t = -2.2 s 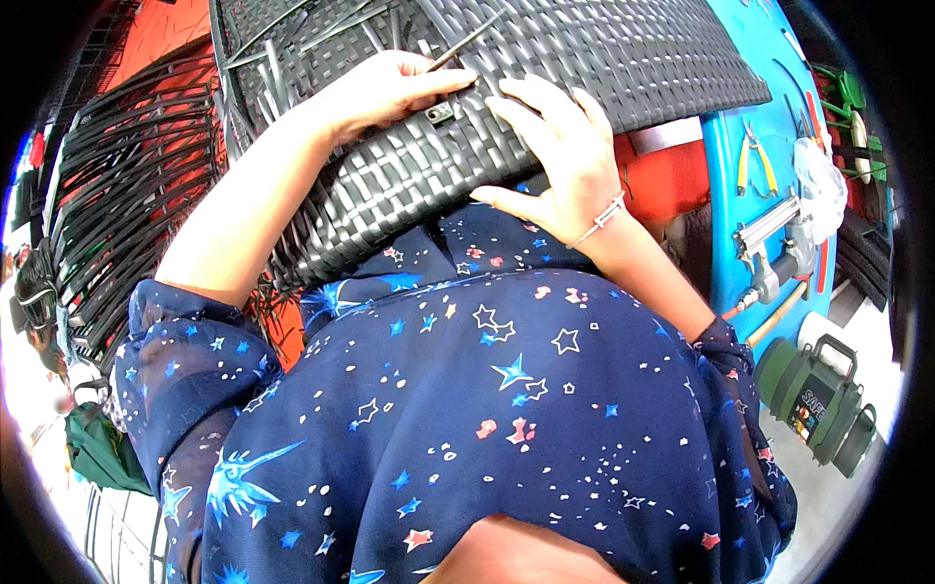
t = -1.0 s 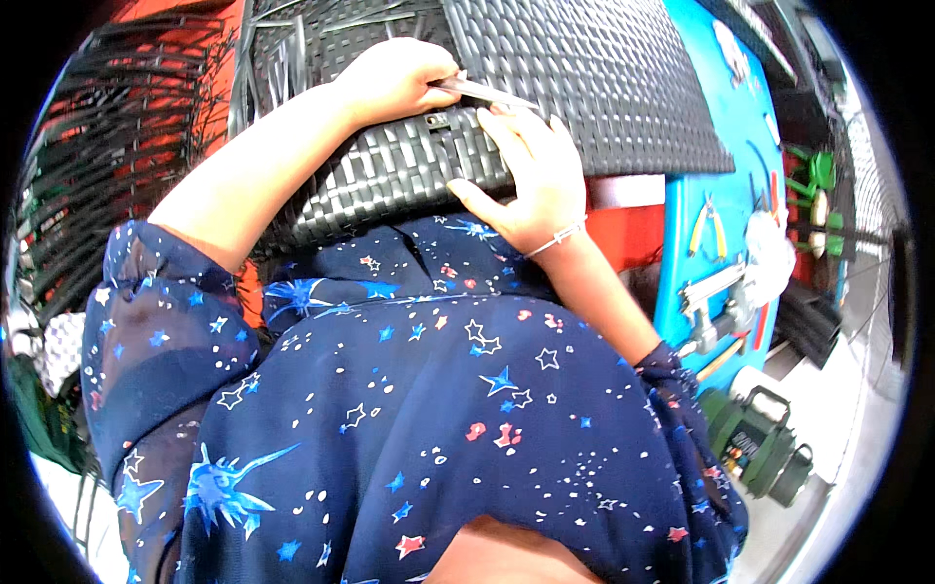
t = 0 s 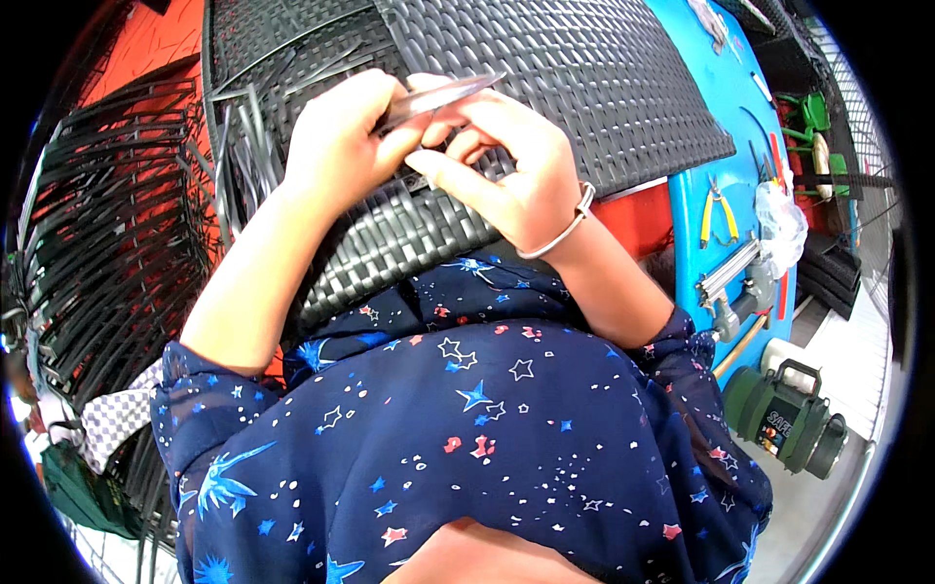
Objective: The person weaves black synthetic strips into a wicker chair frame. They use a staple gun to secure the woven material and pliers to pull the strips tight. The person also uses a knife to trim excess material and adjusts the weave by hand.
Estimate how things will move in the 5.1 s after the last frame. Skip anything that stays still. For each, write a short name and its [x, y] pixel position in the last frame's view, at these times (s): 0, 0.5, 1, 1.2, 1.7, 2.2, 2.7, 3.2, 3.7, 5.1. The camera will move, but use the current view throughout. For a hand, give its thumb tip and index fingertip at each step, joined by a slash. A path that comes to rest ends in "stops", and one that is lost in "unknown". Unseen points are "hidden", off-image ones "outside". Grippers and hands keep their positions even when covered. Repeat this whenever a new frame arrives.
flat metal weaving knife: [432, 99] [727, 147] [723, 219] [684, 182] stops
black synthetic wicker strip: hidden [402, 179] [397, 178] [404, 194] [430, 210] [431, 218] [427, 228] [442, 237] [445, 240] [455, 230]
left hand: [430, 120]/[399, 110] [370, 192]/[387, 176] [369, 186]/[382, 169] [374, 198]/[386, 171] [395, 208]/[415, 179] [402, 212]/[410, 189] [414, 221]/[428, 215] [445, 210]/[417, 244] [446, 209]/[424, 234] [449, 202]/[426, 195]
right hand: [434, 158]/[429, 93] [789, 158]/[781, 147] [766, 229]/[765, 230] [753, 221]/[775, 231] [441, 236]/[435, 208] [455, 254]/[452, 235] [457, 272]/[438, 241] [462, 273]/[448, 248] [463, 275]/[451, 251] [472, 265]/[466, 240]

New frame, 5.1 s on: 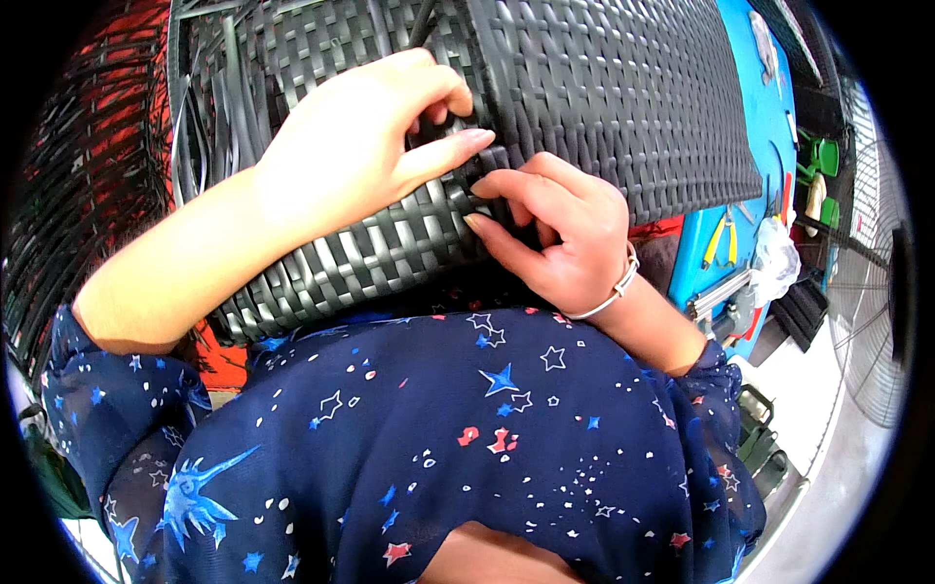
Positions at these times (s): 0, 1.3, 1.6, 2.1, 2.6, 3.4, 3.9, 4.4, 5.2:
black synthetic wicker strip: [475, 175] [470, 193] [469, 191] [467, 186] [463, 180] [470, 194] [472, 200] [475, 202] [466, 200]
left hand: [477, 140]/[443, 121] [479, 172]/[479, 187] [484, 172]/[479, 189] [480, 153]/[460, 188] [446, 173]/[474, 159] [450, 183]/[457, 167] [463, 186]/[468, 174] [474, 189]/[476, 172] [458, 197]/[447, 186]
right hand: [483, 222]/[488, 192] [489, 224]/[488, 203] [490, 225]/[481, 199] [496, 229]/[491, 206] [492, 229]/[491, 212] [494, 232]/[487, 212] [495, 239]/[487, 219] [497, 248]/[486, 224] [493, 247]/[491, 229]

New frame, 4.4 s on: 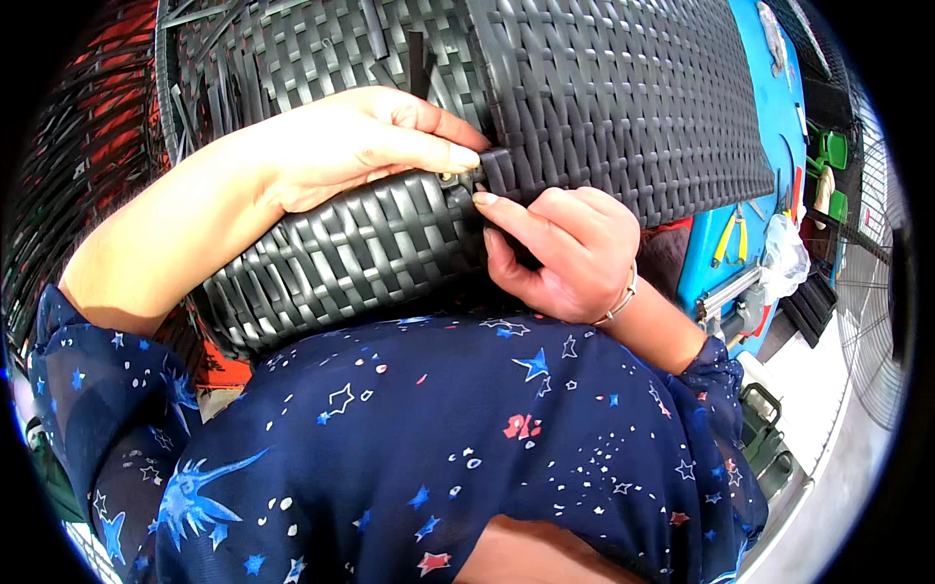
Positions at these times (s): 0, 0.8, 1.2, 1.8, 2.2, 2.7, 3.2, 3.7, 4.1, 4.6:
black synthetic wicker strip: [476, 180] [467, 178] [466, 179] [465, 186] [469, 187] [470, 186] [470, 182] [464, 188] [459, 179] [423, 187]
left hand: [474, 165]/[478, 150] [458, 174]/[447, 164] [445, 169]/[448, 141] [455, 176]/[459, 169] [466, 166]/[467, 188] [465, 162]/[468, 189] [461, 153]/[464, 183] [456, 152]/[466, 183] [446, 152]/[446, 178] [422, 147]/[433, 173]
right hand: [501, 228]/[488, 202] [496, 227]/[492, 207] [490, 225]/[484, 206] [492, 226]/[486, 207] [492, 228]/[488, 210] [495, 232]/[493, 214] [523, 226]/[500, 192] [500, 210]/[498, 183] [479, 238]/[478, 208] [752, 207]/[757, 201]

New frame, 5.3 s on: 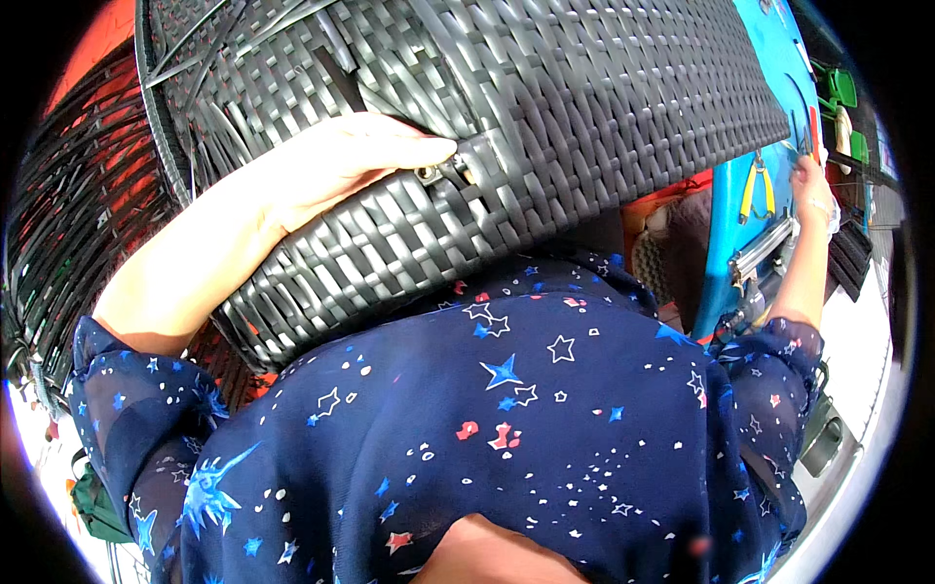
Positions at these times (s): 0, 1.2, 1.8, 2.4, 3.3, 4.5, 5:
flat metal weaving knife: [796, 149] [651, 70] [320, 84] [606, 104] [625, 232] [676, 219] [813, 177]
black synthetic wicker strip: [457, 168] [462, 175] [473, 177] [476, 176] [468, 172] [476, 179] [454, 179]
left hand: [441, 146]/[459, 166] [439, 153]/[460, 173] [448, 161]/[471, 168] [460, 149]/[475, 179] [453, 157]/[461, 169] [465, 163]/[463, 193] [451, 153]/[443, 190]
right hand: [798, 173]/[804, 166] [547, 105]/[582, 94] [297, 184]/[405, 98] [584, 101]/[576, 120] [641, 219]/[613, 213] [713, 227]/[690, 214] [798, 162]/[806, 153]

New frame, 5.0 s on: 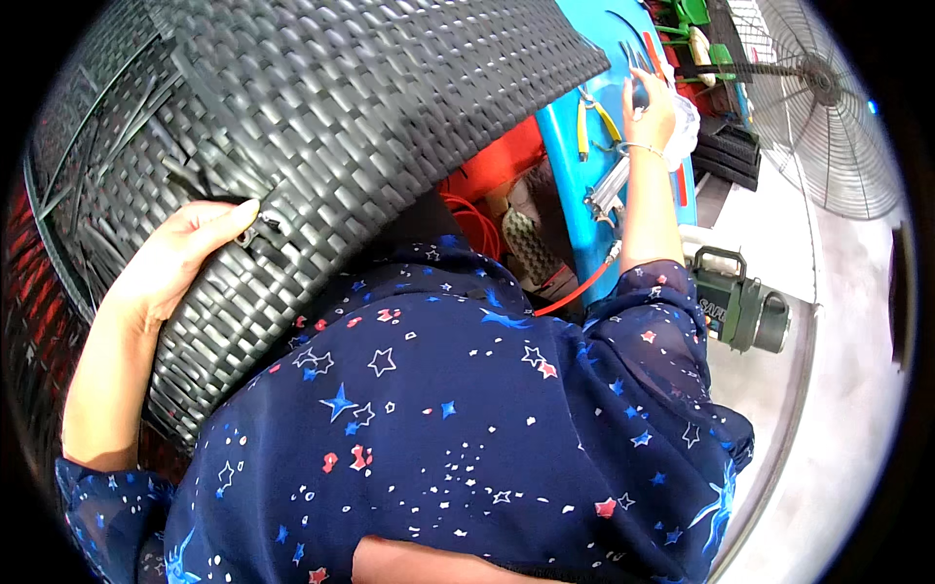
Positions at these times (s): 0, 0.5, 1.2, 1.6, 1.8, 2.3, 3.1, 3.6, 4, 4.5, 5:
gray pneumatic staple gun: [611, 190] [611, 190] [611, 190] [611, 190] [611, 190] [611, 190] [611, 190] [611, 190] [611, 190] [611, 190] [638, 209]
black synthetic wicker strip: [269, 225] [225, 257] [241, 263] [224, 278] [204, 296] [206, 273] [247, 199] [245, 174] [254, 164] [271, 150] [233, 160]
left hand: [257, 203]/[265, 237] [281, 191]/[300, 208] [305, 190]/[316, 209] [295, 194]/[301, 205] [277, 213]/[282, 205] [267, 226]/[266, 210] [276, 194]/[261, 180] [283, 166]/[265, 157] [289, 153]/[270, 138] [267, 149]/[250, 131] [277, 141]/[260, 133]
right hand: [627, 82]/[632, 70] [402, 161]/[390, 136] [328, 200]/[332, 187] [317, 203]/[293, 202] [309, 211]/[287, 211] [277, 192]/[274, 182] [258, 159]/[268, 145] [270, 146]/[279, 130] [473, 78]/[475, 66] [661, 186]/[656, 200] [664, 200]/[661, 211]

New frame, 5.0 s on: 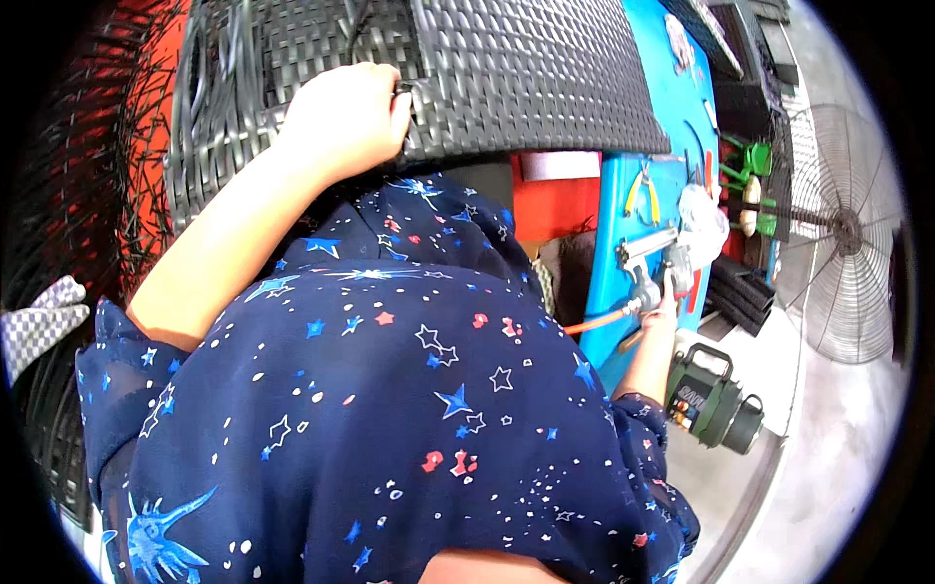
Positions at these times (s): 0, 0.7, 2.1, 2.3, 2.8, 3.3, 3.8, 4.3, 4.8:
gray pneumatic staple gun: [660, 263] [629, 154] [314, 61] [312, 61] [330, 66] outside [684, 230] [641, 265] [672, 258]
black synthetic wicker strip: [403, 88] [403, 90] [390, 104] [390, 105] [391, 104] [398, 61] stops
left hand: [401, 98]/[382, 85] [402, 107]/[385, 98] [400, 120]/[388, 120] [403, 118]/[387, 123] [403, 117]/[387, 120] [401, 96]/[378, 68] [361, 72]/[355, 57] [351, 67]/[348, 55] [373, 81]/[391, 62]
right hand: [669, 274]/[663, 283] [681, 226]/[683, 177] [590, 152]/[559, 84] [588, 145]/[552, 74] [579, 142]/[553, 88] [632, 136]/[624, 103] [687, 249]/[675, 225] [648, 271]/[632, 271] [631, 161]/[645, 151]

